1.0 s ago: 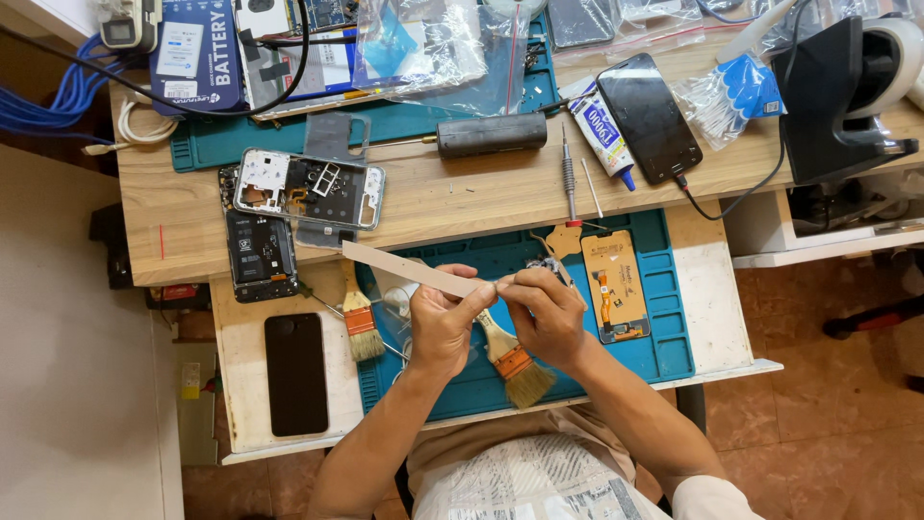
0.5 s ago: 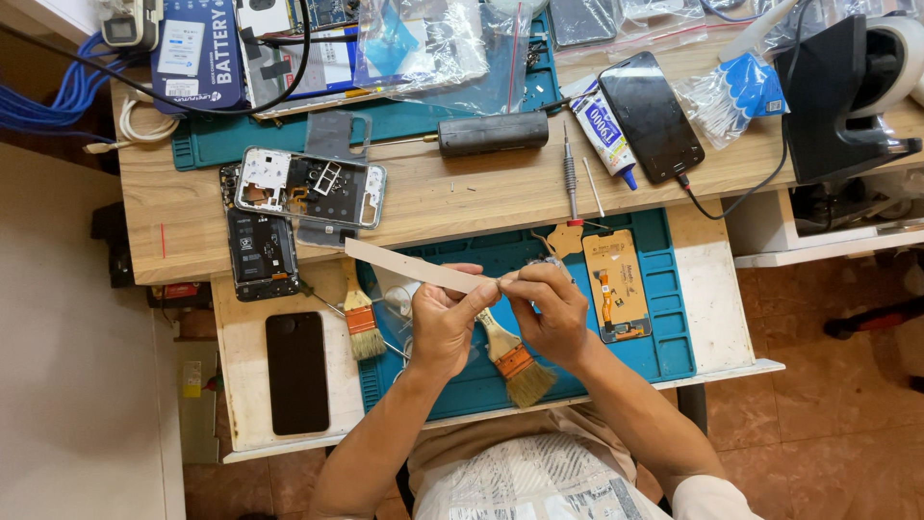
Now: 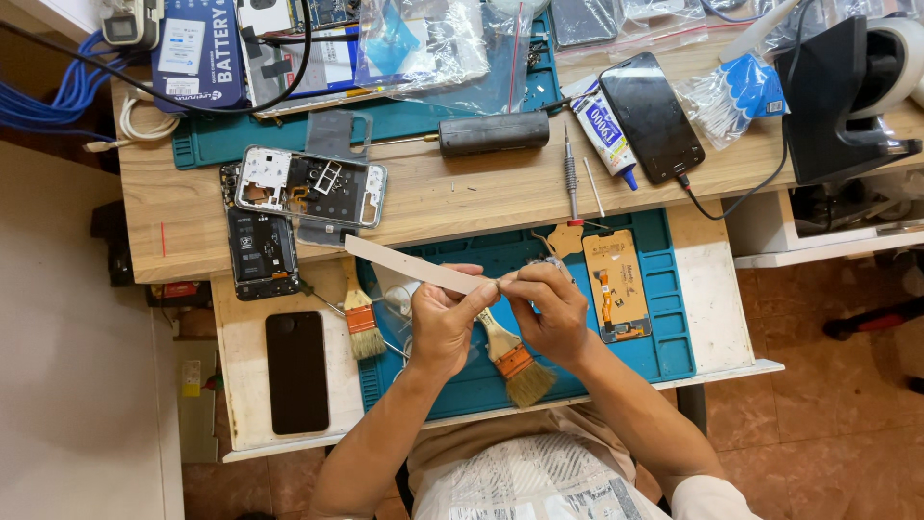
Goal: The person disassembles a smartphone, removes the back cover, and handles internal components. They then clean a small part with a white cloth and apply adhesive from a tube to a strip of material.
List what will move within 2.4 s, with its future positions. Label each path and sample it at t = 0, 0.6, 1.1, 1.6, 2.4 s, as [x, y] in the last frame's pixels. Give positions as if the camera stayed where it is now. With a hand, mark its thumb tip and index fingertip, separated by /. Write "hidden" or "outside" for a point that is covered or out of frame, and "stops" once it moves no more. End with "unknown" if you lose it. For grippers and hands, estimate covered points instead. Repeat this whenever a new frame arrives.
long beige strip: [420, 269] [424, 253] [435, 215] [432, 212] [425, 218]
left hand: [494, 297]/[481, 277] [496, 279]/[485, 260] [505, 229]/[495, 218] [501, 224]/[490, 208] [496, 229]/[486, 212]
right hand: [505, 293]/[500, 293] [507, 277]/[501, 276] [528, 228]/[528, 224] [523, 209]/[512, 208] [512, 215]/[514, 219]

